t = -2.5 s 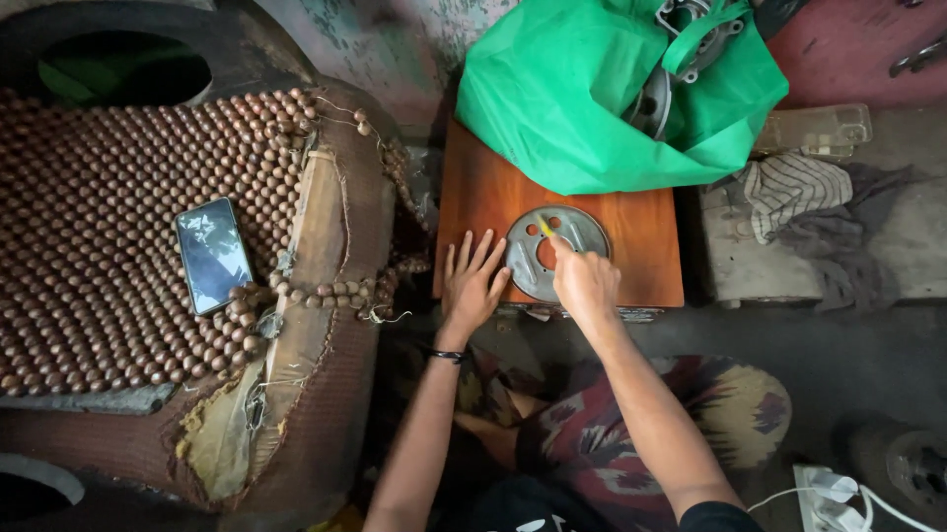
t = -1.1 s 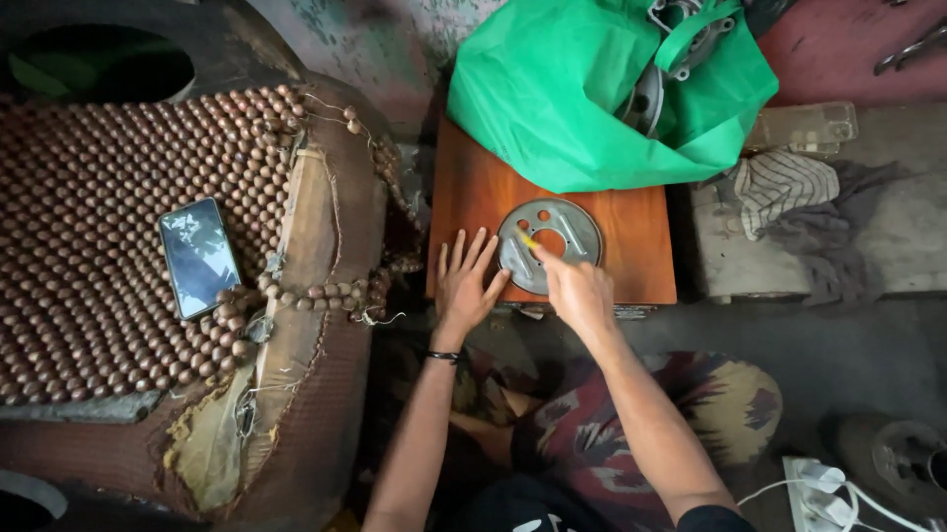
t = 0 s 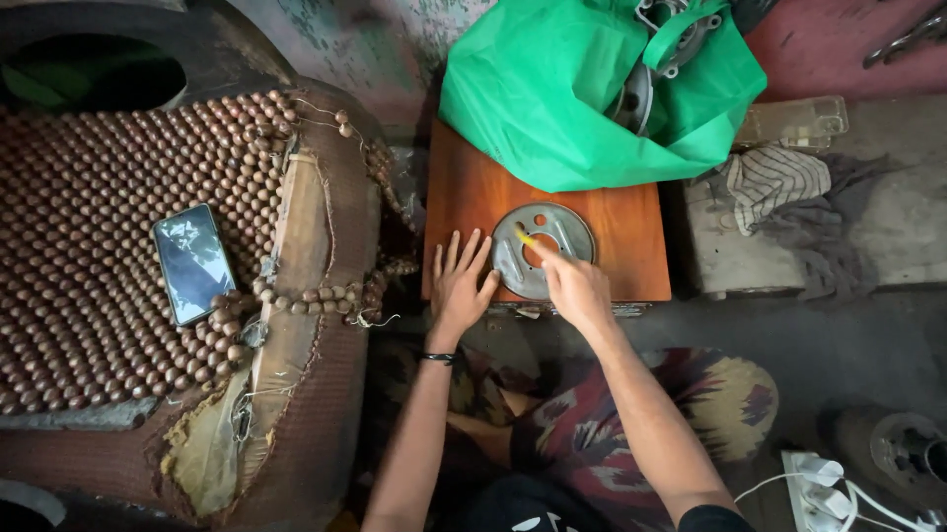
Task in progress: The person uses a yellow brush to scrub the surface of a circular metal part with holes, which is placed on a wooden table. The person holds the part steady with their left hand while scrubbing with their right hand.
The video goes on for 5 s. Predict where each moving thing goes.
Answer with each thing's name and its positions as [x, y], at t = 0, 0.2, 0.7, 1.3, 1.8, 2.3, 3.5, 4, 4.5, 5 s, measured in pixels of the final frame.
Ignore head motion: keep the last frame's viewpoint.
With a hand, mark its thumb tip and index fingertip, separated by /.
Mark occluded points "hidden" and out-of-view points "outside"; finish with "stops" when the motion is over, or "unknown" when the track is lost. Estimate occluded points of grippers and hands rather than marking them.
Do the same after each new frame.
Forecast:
yellow brush: [528, 241] [547, 230] [557, 235] [557, 245] [577, 252] [583, 253] [588, 255] [581, 260] [587, 255] [579, 259]
right hand: [546, 265]/[531, 247] [557, 257]/[546, 237] [575, 256]/[563, 244] [573, 262]/[563, 252] [595, 274]/[587, 261] [601, 273]/[592, 263] [604, 271]/[597, 264] [603, 278]/[596, 268] [608, 271]/[601, 263] [600, 276]/[593, 266]

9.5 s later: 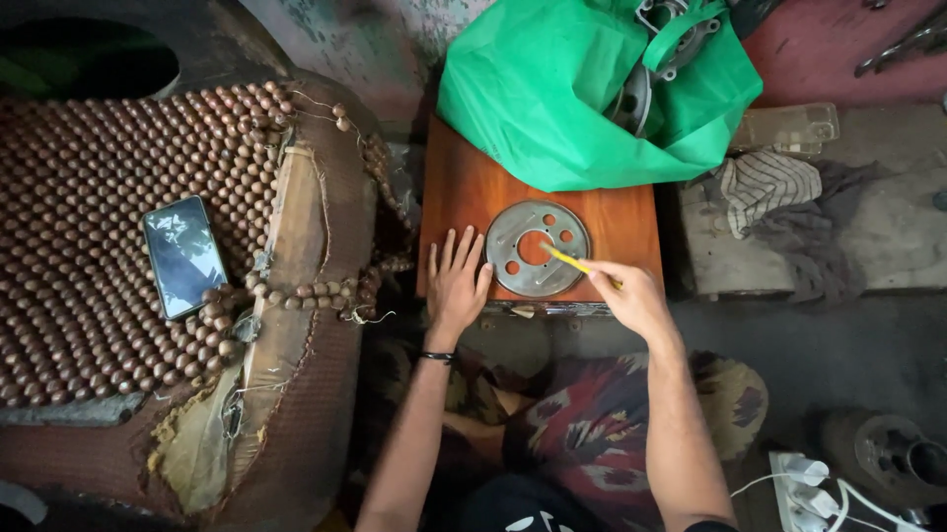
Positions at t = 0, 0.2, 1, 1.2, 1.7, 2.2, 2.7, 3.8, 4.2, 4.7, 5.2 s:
yellow brush: [568, 260] [591, 247] [580, 245] [584, 244] [575, 244] [575, 243] [580, 239] [583, 239] [577, 242] [582, 239] [570, 248]

